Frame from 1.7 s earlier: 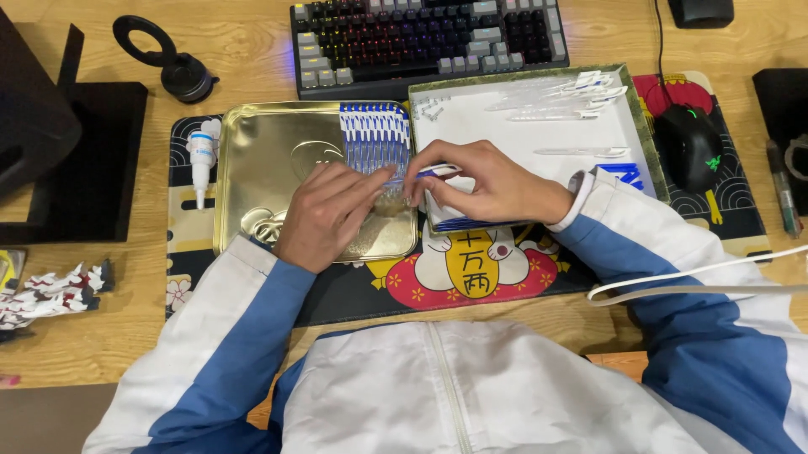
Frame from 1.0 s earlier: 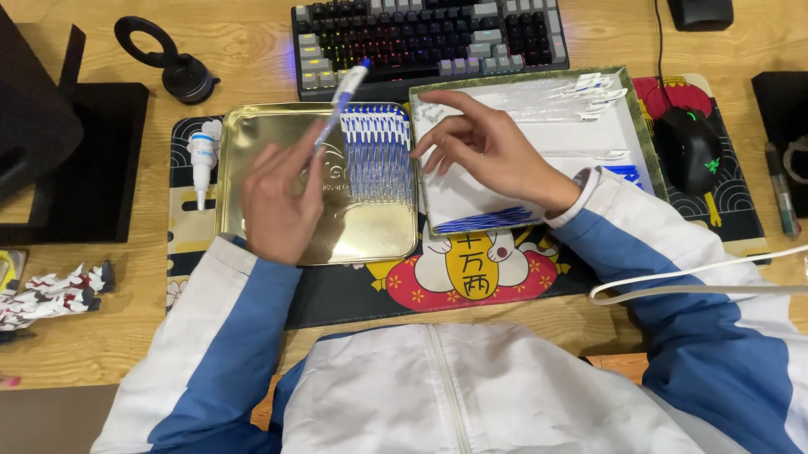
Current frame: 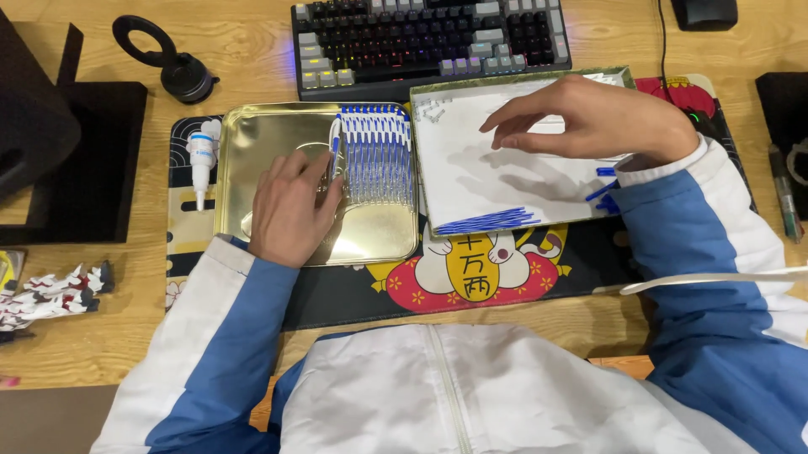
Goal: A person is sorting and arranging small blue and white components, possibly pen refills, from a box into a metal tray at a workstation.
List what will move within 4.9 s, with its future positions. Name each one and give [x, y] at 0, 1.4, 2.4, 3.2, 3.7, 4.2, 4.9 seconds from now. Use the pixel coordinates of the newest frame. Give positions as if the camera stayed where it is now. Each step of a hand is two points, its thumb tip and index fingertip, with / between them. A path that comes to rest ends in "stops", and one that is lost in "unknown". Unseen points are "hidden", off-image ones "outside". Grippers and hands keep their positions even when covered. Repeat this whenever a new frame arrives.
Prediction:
assembled blue and white pen: [333, 156] [342, 141] stops
black computer mouse: hidden hidden [683, 139] [672, 132] [673, 123] [675, 110] [666, 114]
left hand: [337, 180]/[331, 156] [353, 175]/[344, 144] [353, 175]/[349, 144] [354, 175]/[351, 139] [353, 168]/[351, 134] [351, 155]/[354, 122] [339, 153]/[348, 123]
right hand: [508, 143]/[485, 134] [660, 74]/[681, 45] [667, 152]/[683, 112] [659, 141]/[674, 103] [657, 132]/[668, 90] [653, 122]/[670, 82] [639, 110]/[635, 90]

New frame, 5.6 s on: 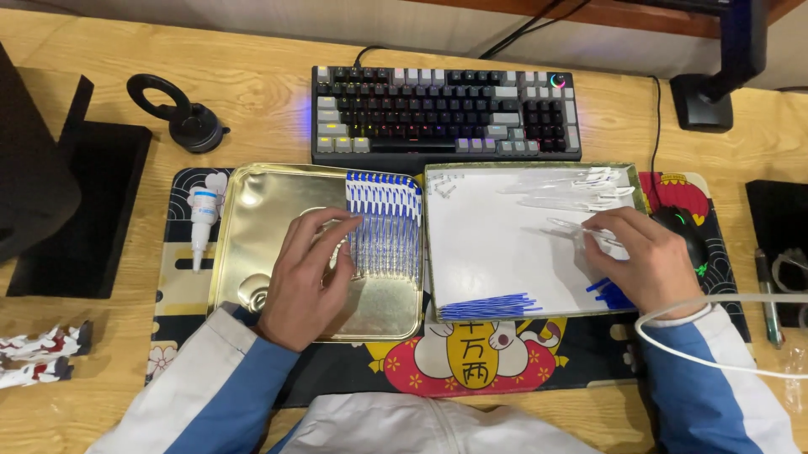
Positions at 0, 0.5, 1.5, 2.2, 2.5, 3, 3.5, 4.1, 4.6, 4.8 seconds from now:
clear pen barrel with white clip: [586, 231] [416, 294] [426, 280] [417, 266] [403, 256] [412, 258] [413, 261] [411, 266] [402, 252] [401, 260]
small metal spring: hidden hidden hidden [470, 224] [464, 237] [463, 250] [460, 258] hidden hidden hidden
left hand: [342, 248]/[359, 218] [404, 299]/[426, 280] [391, 293]/[410, 282] [382, 281]/[397, 269] [376, 274]/[383, 259] [379, 277]/[391, 263] [380, 280]/[392, 267] [383, 269]/[396, 255] [380, 253]/[389, 241] [381, 259]/[391, 244]
right hand: [588, 231]/[589, 224] [435, 301]/[421, 293] [467, 226]/[461, 213] [478, 230]/[470, 215] [477, 235]/[470, 230] [471, 244]/[464, 241] [464, 257]/[458, 253] [466, 249]/[457, 244] [488, 239]/[478, 230] [482, 240]/[473, 234]

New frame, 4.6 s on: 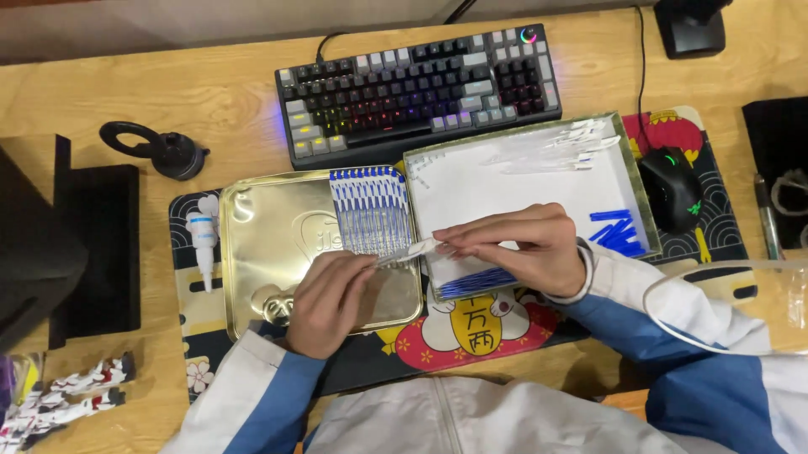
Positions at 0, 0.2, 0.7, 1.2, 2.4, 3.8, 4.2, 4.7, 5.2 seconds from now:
clear pen barrel with white clip: [394, 257] [395, 265] [404, 273] [403, 279] [396, 274] [401, 275] stops
thin blue ink refill: hidden hidden hidden hidden [475, 281] [444, 259] [398, 276] stops
left hand: [369, 270]/[375, 258] [369, 277]/[376, 263] [375, 287]/[379, 273] [370, 292]/[379, 281] [363, 289]/[368, 276] [367, 292]/[375, 279] [373, 294]/[377, 278] stops
right hand: [462, 249]/[450, 243] [455, 251]/[445, 249] [458, 261]/[449, 252] [438, 292]/[424, 263] [461, 294]/[448, 293] [445, 294]/[411, 247] [569, 238]/[556, 210] [590, 258]/[584, 240] [584, 257]/[578, 248]

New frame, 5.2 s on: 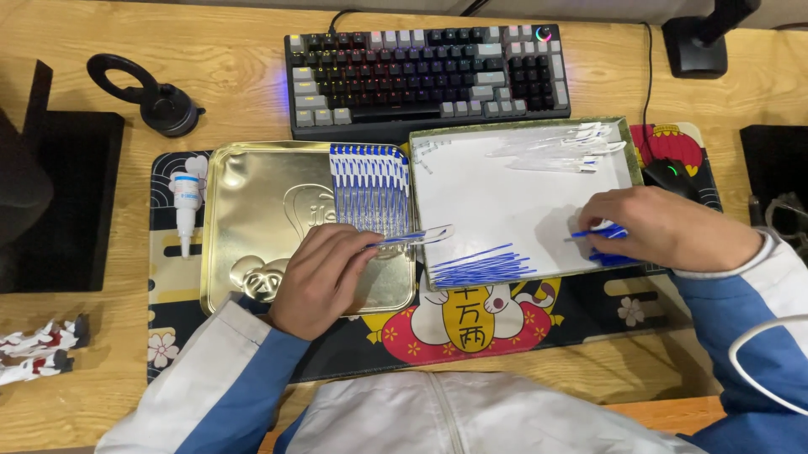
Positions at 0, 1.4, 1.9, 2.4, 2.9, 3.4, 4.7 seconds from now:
clear pen barrel with white clip: [404, 238] [401, 247] [401, 254] [403, 259] [403, 235] [316, 206] [328, 190]
clear pen barrel with white clip: [552, 168] [552, 168] [552, 168] [552, 168] [552, 168] [552, 168] [470, 212]
blue pen plunger: [593, 232] [479, 229] [458, 246] hidden hidden hidden hidden
left hand: [371, 256]/[378, 239] [368, 256]/[384, 246] [379, 267]/[390, 246] [381, 266]/[394, 249] [374, 268]/[381, 241] [322, 229]/[314, 190] [351, 218]/[348, 177]
right hand: [586, 247]/[580, 239] [455, 243]/[452, 243] [473, 276]/[416, 247] [440, 272]/[420, 265] [421, 257]/[402, 189] [544, 147]/[543, 132] [473, 216]/[460, 210]

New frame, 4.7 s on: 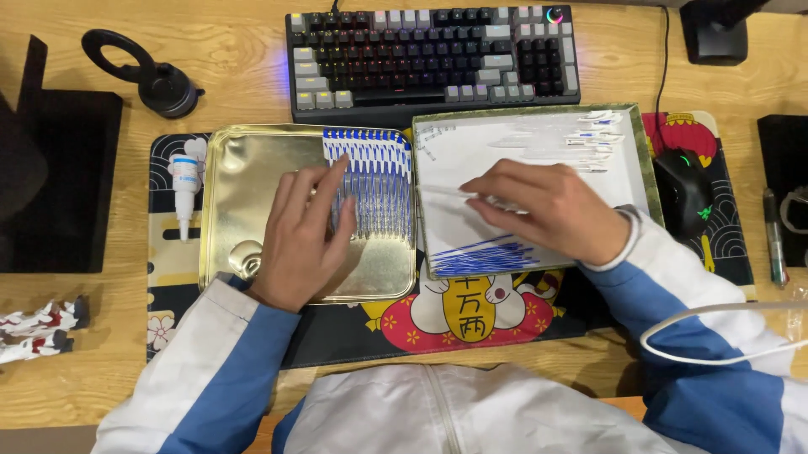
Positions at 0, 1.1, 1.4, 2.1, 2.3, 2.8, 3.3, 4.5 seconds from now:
clear pen barrel with white clip: [472, 197] [423, 206] [424, 204] [411, 195] [408, 193] [413, 198] [414, 206] [403, 199]
left hand: [350, 202]/[347, 159] [371, 226]/[383, 208] [371, 225]/[382, 209] [362, 221]/[374, 204] [360, 220]/[369, 202] [360, 222]/[371, 205] [364, 223]/[375, 209] [358, 220]/[367, 205]
right hand: [476, 202]/[462, 195] [459, 192]/[445, 180] [471, 189]/[461, 183] [466, 176]/[462, 170] [475, 168]/[467, 162] [474, 176]/[473, 171] [447, 223]/[432, 205] [495, 215]/[492, 209]

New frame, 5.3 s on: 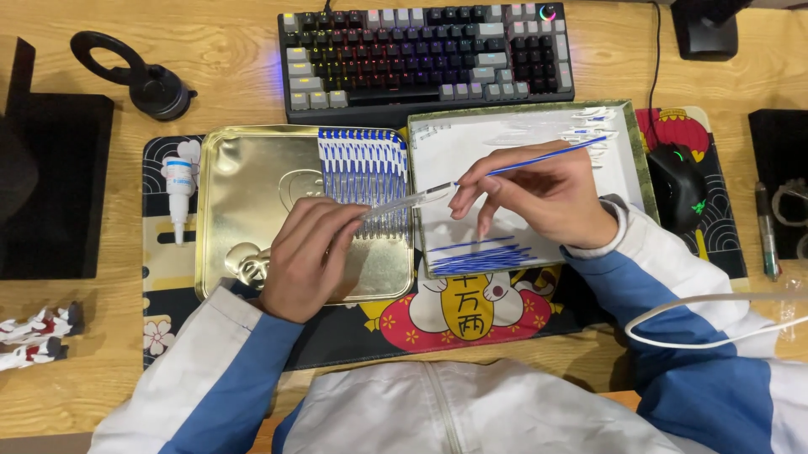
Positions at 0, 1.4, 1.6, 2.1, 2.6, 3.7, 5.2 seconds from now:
clear pen barrel with white clip: [405, 203] [406, 211] [407, 210] [408, 208] [404, 213] [402, 211] [413, 252]
thin blue ink refill: [530, 161] [397, 213] [397, 213] [398, 210] [394, 215] hidden hidden
blue pen plunger: hidden hidden [615, 228] [623, 223] [554, 197] [440, 204] hidden
left hand: [356, 222]/[367, 207] [367, 229]/[366, 215] [365, 229]/[366, 215] [368, 229]/[366, 214] [371, 231]/[366, 215] [358, 221]/[360, 219] [395, 264]/[402, 242]
right hand: [479, 183]/[463, 188] [586, 253]/[586, 245] [595, 250]/[587, 237] [625, 238]/[618, 240] [541, 207]/[529, 195] [463, 207]/[438, 194] [444, 256]/[419, 243]

